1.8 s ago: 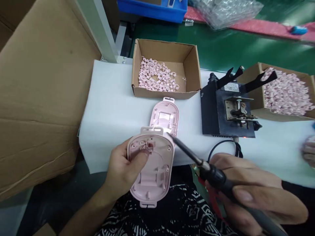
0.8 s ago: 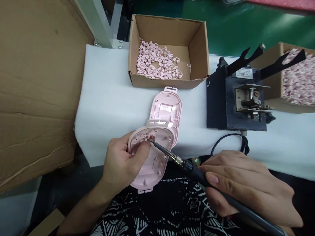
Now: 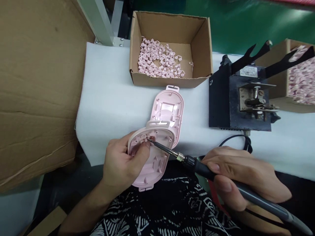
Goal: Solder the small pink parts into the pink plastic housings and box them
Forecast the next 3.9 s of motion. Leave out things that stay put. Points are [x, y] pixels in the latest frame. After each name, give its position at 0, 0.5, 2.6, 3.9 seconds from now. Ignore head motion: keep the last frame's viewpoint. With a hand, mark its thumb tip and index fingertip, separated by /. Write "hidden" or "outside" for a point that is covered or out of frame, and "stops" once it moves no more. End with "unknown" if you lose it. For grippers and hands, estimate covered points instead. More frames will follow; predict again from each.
soldering iron: [201, 168] [200, 166] [228, 130] [234, 187]
pink oval plastic housing: [150, 157] [149, 156] [105, 123] [105, 123]
pink oval plastic housing: [167, 113] [167, 113] [163, 125] [161, 154]
left hand: [145, 142]/[152, 144] [144, 141]/[153, 138] [134, 142]/[146, 143] [157, 138]/[154, 147]
right hand: [213, 171]/[210, 172] [214, 168]/[209, 168] [202, 153]/[208, 143] [276, 222]/[250, 198]

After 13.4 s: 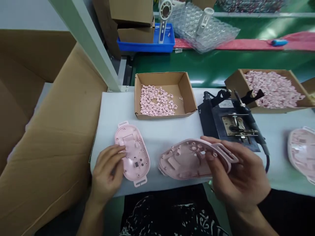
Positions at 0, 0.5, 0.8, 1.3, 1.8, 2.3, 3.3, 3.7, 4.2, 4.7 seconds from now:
pink oval plastic housing: [132, 153] [115, 151] [133, 159] [134, 157] [138, 162] [135, 164] [146, 197] [149, 196] [133, 167] [122, 147]
pink oval plastic housing: [194, 159] [180, 161] [166, 156] [162, 157] stops
left hand: [120, 159]/[128, 154] [129, 159]/[127, 148] [147, 161]/[144, 147] [143, 162]/[148, 150] [129, 148]/[125, 139] [130, 152]/[125, 144] [143, 170]/[146, 152] [145, 171]/[149, 156] unknown
right hand: [205, 158]/[230, 140] [193, 142]/[187, 133] [170, 131]/[168, 122] [159, 100]/[154, 102] [160, 104]/[156, 105] [162, 98]/[160, 99] [154, 173]/[141, 167] [149, 169]/[142, 154] [173, 118]/[167, 108] [156, 103]/[155, 104]

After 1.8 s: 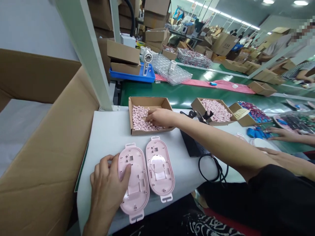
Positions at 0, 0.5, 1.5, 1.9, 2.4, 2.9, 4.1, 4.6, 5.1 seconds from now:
pink oval plastic housing: [133, 182] [133, 182] [151, 215] [153, 213] [132, 186] [117, 166] [116, 163] stops
pink oval plastic housing: [159, 168] [159, 168] [159, 168] [159, 168] [159, 168] [159, 168] [163, 179] [160, 178] [166, 183]
small pink plastic part: hidden hidden hidden hidden hidden hidden hidden [162, 135] [159, 161]
left hand: [126, 165]/[119, 157] [130, 167]/[122, 161] [147, 182]/[146, 164] [148, 182]/[149, 168] unknown
right hand: [151, 121]/[148, 122] [154, 116]/[151, 117] [157, 182]/[147, 176] [153, 178]/[147, 163] [169, 130]/[163, 123] [148, 120]/[146, 122] [151, 124]/[150, 125] [163, 133]/[161, 131] [166, 163]/[161, 161]

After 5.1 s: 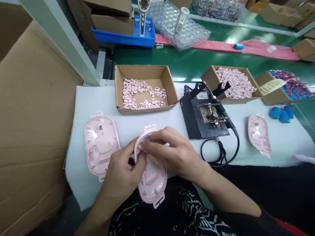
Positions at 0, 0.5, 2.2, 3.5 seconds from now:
soldering iron: [221, 111] [221, 111] hidden [184, 143]
pink oval plastic housing: [151, 168] [162, 176] [162, 149] [162, 149]
small pink plastic part: [142, 146] [154, 152] hidden [154, 131]
left hand: [147, 150]/[149, 137] [155, 154]/[158, 144] [156, 147]/[156, 135] [153, 143]/[156, 136]
right hand: [150, 149]/[143, 147] [160, 148]/[152, 134] unknown

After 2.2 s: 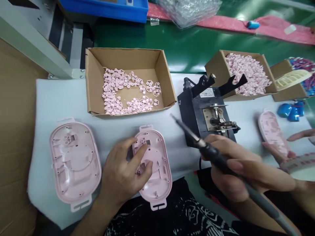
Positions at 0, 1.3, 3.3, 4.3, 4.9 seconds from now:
soldering iron: hidden [181, 161] [145, 175] [117, 169] [121, 169]
pink oval plastic housing: [75, 163] [75, 163] [90, 183] [95, 185] [96, 184]
pink oval plastic housing: [153, 166] [152, 165] [155, 151] stops
small pink plastic part: hidden hidden [82, 155] [92, 156] [94, 156]
left hand: [145, 161]/[145, 146] [143, 156]/[146, 147] [81, 168]/[82, 158] [86, 171]/[91, 160] [88, 172]/[93, 159]

